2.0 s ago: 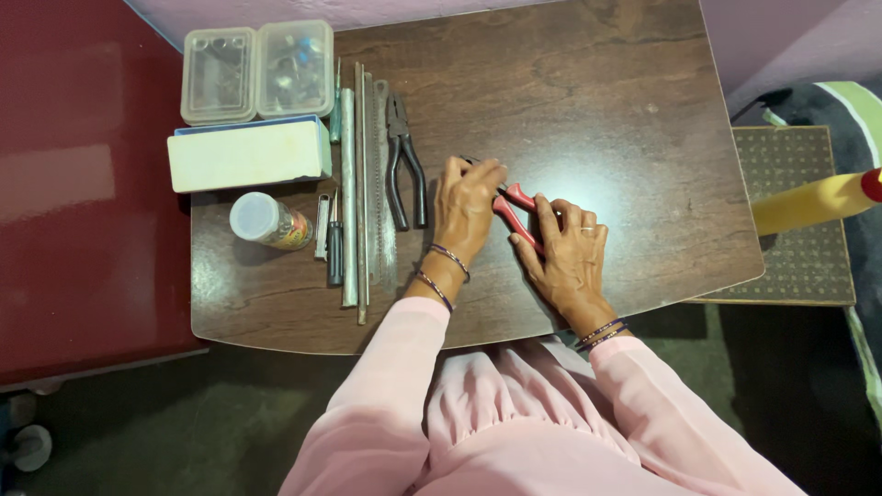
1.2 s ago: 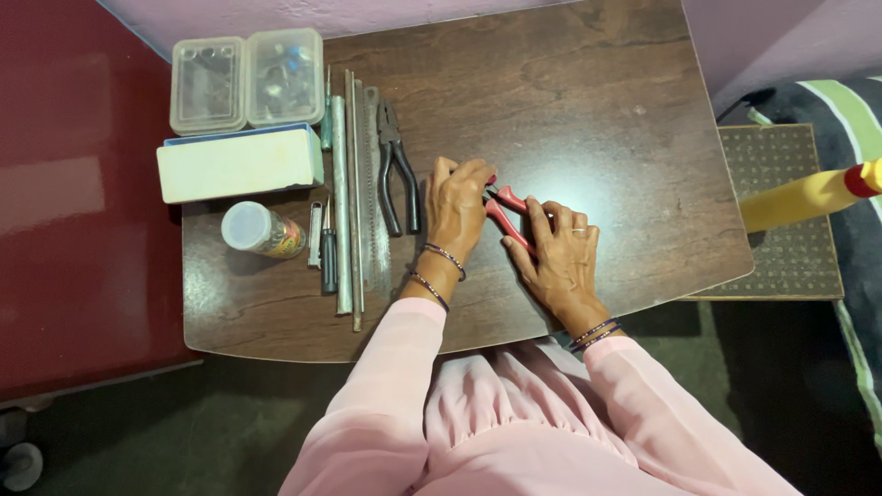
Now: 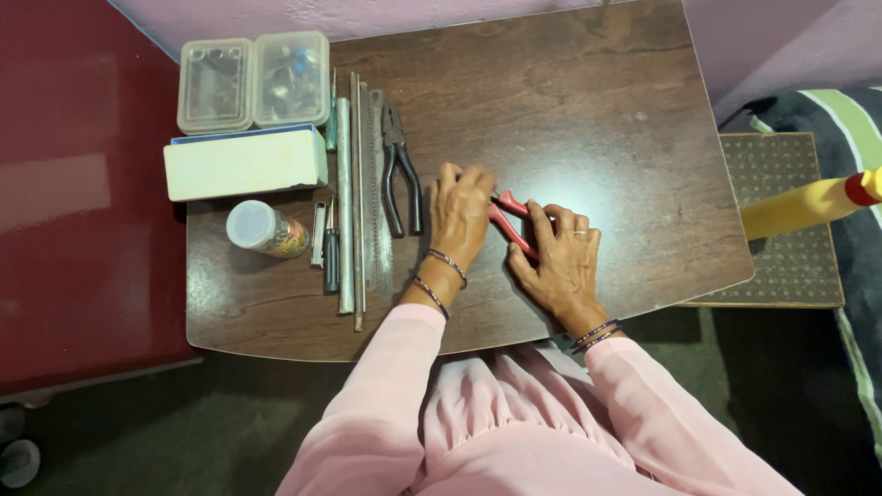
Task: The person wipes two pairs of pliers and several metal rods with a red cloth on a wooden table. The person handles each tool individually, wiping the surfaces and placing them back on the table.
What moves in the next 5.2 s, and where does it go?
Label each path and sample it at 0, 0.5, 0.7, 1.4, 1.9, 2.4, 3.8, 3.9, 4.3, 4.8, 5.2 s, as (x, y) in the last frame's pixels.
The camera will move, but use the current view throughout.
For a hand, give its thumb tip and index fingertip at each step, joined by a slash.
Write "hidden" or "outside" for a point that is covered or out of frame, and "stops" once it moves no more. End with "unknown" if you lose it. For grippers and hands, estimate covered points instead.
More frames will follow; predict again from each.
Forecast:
red-handled pliers: (502, 207) (499, 207) (499, 207) (498, 200) (491, 208) (492, 208) (496, 204) (493, 204) (493, 205) (493, 204) (497, 188)
red cloth: hidden (489, 179) (486, 180) (472, 184) (458, 175) (463, 172) (471, 192) (456, 180) (467, 194) (478, 209) (476, 217)
left hand: (482, 190)/(494, 181) (473, 194)/(492, 172) (477, 200)/(493, 182) (456, 195)/(476, 176) (456, 190)/(471, 168) (460, 176)/(469, 163) (479, 206)/(479, 181) (461, 194)/(464, 168) (474, 207)/(479, 181) (470, 219)/(474, 202) (460, 190)/(473, 178)
right hand: (515, 248)/(532, 201) (514, 249)/(531, 205) (516, 248)/(530, 206) (540, 217)/(531, 207) (503, 245)/(505, 217) (507, 243)/(525, 202) (508, 241)/(528, 199) (507, 241)/(527, 199) (507, 243)/(527, 201) (509, 241)/(525, 203) (536, 210)/(504, 221)

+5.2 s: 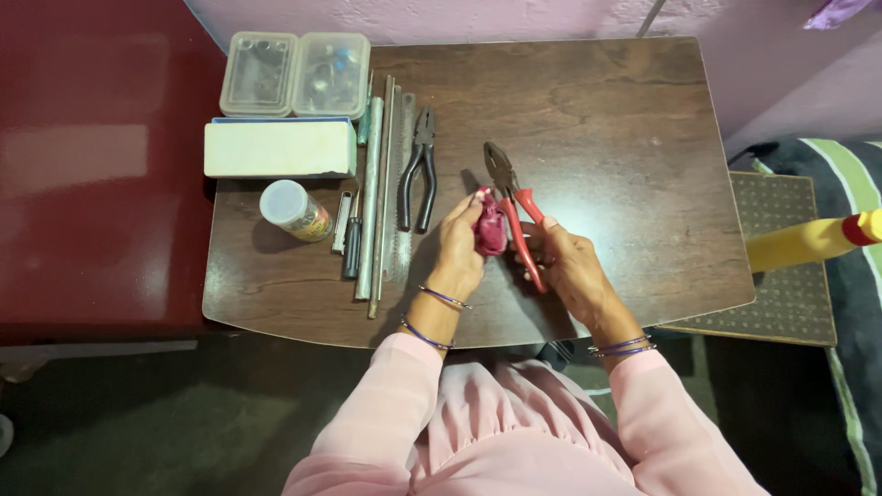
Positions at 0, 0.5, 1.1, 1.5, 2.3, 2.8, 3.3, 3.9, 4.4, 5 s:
red-handled pliers: (514, 198) (503, 205) (519, 196) (530, 185) (521, 148) (517, 144) (511, 135) (496, 138) (492, 145) (505, 165)
red cloth: (491, 225) (496, 207) (508, 196) (494, 180) (495, 133) (493, 138) (477, 114) (468, 131) (471, 127) (467, 137)
left hand: (478, 197)/(491, 189) (473, 175)/(490, 200) (511, 211)/(495, 179) (490, 195)/(495, 164) (502, 131)/(495, 138) (474, 97)/(510, 112) (470, 103)/(492, 109) (486, 122)/(498, 149) (482, 126)/(481, 139) (497, 138)/(490, 142)
right hand: (550, 222)/(518, 231) (517, 226)/(503, 232) (531, 205)/(505, 201) (550, 189)/(520, 192) (540, 152)/(512, 168) (543, 138)/(520, 168) (524, 140)/(506, 173) (521, 139)/(499, 194) (508, 142)/(482, 157) (473, 174)/(485, 174)

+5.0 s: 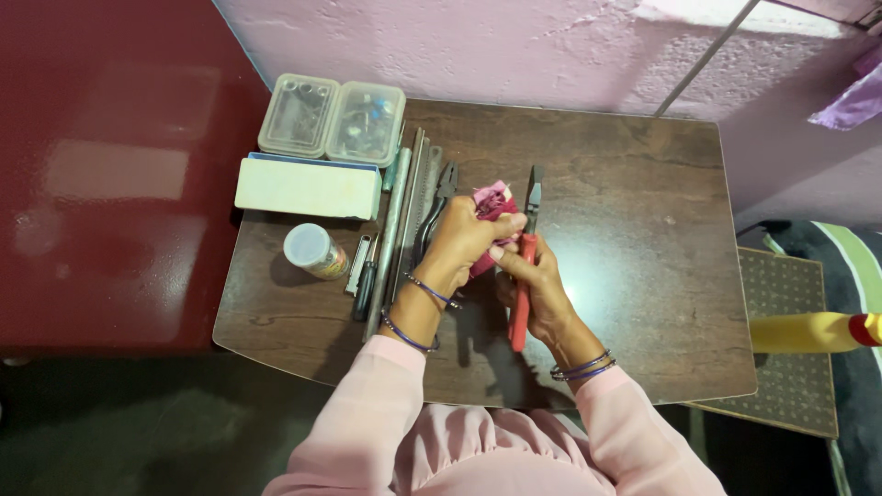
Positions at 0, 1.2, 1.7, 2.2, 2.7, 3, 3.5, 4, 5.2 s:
red-handled pliers: (528, 241) (557, 203) (578, 206) (570, 189) (559, 180) (556, 181) (557, 183) stops
black-handled pliers: (444, 197) (444, 197) (444, 197) (444, 197) (444, 197) (444, 197) (452, 188) (460, 190) (507, 261)
red cloth: (493, 211) (529, 232) (522, 232) (516, 211) (504, 208) (475, 191) (450, 192) (458, 199) (464, 232)
left hand: (522, 215)/(516, 218) (529, 193)/(534, 227) (538, 222)/(527, 254) (525, 216)/(513, 214) (512, 213)/(498, 209) (481, 208)/(467, 191) (467, 218)/(438, 195) (477, 220)/(445, 205) (468, 272)/(471, 219)
right hand: (496, 247)/(507, 245) (561, 194)/(523, 184) (577, 194)/(567, 198) (548, 217)/(595, 175) (541, 213)/(573, 166) (538, 212)/(570, 167) (538, 212)/(570, 170) (524, 221)/(537, 188) (500, 302)/(524, 264)

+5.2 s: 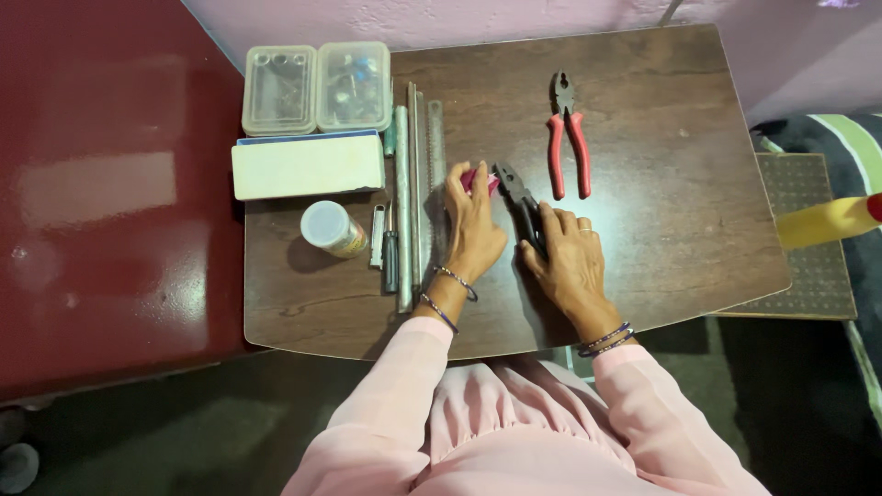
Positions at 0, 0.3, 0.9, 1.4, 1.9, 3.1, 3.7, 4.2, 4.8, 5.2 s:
black-handled pliers: (522, 204) (530, 207) (555, 229) (551, 220) (552, 223) (554, 232) (553, 232) (542, 218) (537, 220) (527, 228)
red cloth: (477, 180) (494, 196) (535, 198) (521, 184) (522, 192) (529, 200) (525, 197) (494, 170) (487, 207) (476, 204)
left hand: (487, 221)/(482, 165) (488, 222)/(493, 182) (514, 217)/(533, 186) (507, 202)/(514, 169) (505, 209)/(511, 177) (518, 225)/(523, 190) (517, 227)/(518, 188) (479, 195)/(480, 158) (503, 234)/(489, 205) (487, 232)/(488, 208)
right hand: (525, 245)/(544, 202) (530, 250)/(546, 206) (538, 255)/(552, 212) (539, 255)/(552, 212) (539, 255)/(550, 214) (539, 254)/(551, 212) (539, 255)/(550, 213) (538, 256)/(550, 212) (537, 255)/(562, 222) (555, 252)/(543, 228)

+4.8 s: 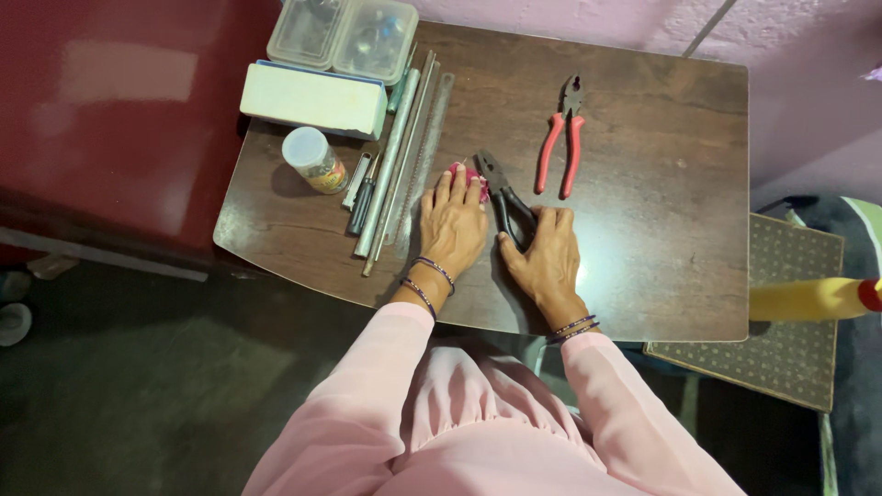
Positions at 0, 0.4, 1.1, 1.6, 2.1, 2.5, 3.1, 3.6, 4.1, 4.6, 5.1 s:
black-handled pliers: (502, 192) (491, 195) (490, 193) (488, 192) (492, 194) (499, 207) (496, 200) (493, 194) (497, 209) (493, 195) (502, 181)
red cloth: (470, 180) (461, 177) (466, 160) (481, 160) (485, 168) (491, 179) (489, 174) (484, 162) (482, 183) (465, 206) (480, 206)
left hand: (478, 211)/(473, 180) (465, 205)/(472, 184) (454, 174)/(472, 154) (467, 177)/(482, 152) (468, 181)/(481, 157) (478, 203)/(490, 173) (476, 196)/(486, 167) (475, 181)/(481, 154) (484, 217)/(487, 180) (458, 196)/(465, 206) (477, 190)/(481, 196)
right hand: (504, 236)/(535, 209) (521, 237)/(514, 209) (496, 238)/(498, 207) (495, 233)/(511, 199) (495, 233)/(512, 200) (496, 235)/(513, 200) (496, 236)/(514, 201) (496, 234)/(514, 199) (496, 233)/(510, 199) (518, 232)/(523, 211) (505, 212)/(508, 227)

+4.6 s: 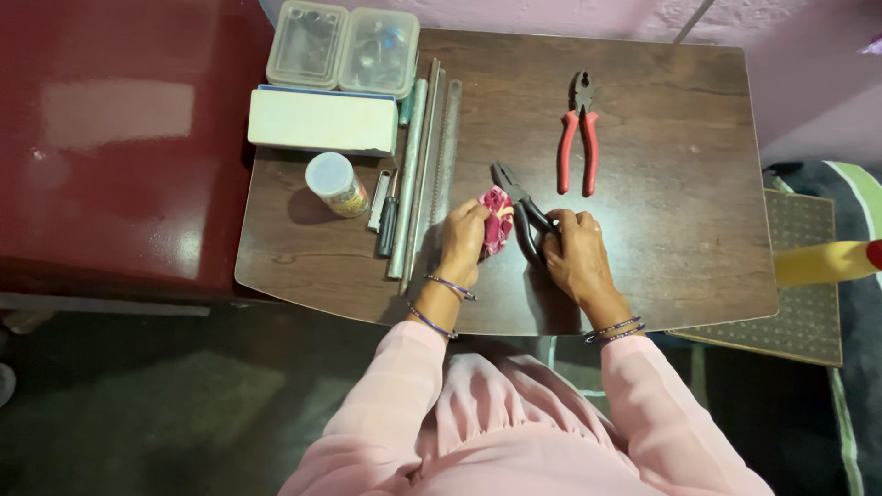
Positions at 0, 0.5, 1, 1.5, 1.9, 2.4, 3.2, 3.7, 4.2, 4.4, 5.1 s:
black-handled pliers: (522, 203) (534, 189) (533, 177) (524, 174) (527, 173) (512, 175) (529, 148) (528, 168) (513, 168) (510, 167) (524, 158)
red cloth: (496, 216) (510, 215) (519, 190) (509, 207) (517, 182) (488, 222) (526, 183) (479, 161) (497, 169) (493, 178) (513, 176)
left hand: (487, 207)/(496, 215) (507, 198)/(510, 205) (526, 181)/(533, 195) (506, 177)/(522, 195) (516, 195)/(504, 186) (486, 171)/(507, 208) (542, 194)/(529, 185) (472, 169)/(479, 140) (491, 153)/(504, 184) (478, 150)/(499, 199) (517, 168)/(507, 160)
right hand: (551, 237)/(554, 215) (540, 219)/(544, 234) (550, 196)/(551, 228) (548, 191)/(548, 222) (544, 190)/(546, 221) (541, 192)/(537, 221) (549, 191)/(534, 174) (551, 193)/(541, 197) (545, 195)/(531, 197) stops

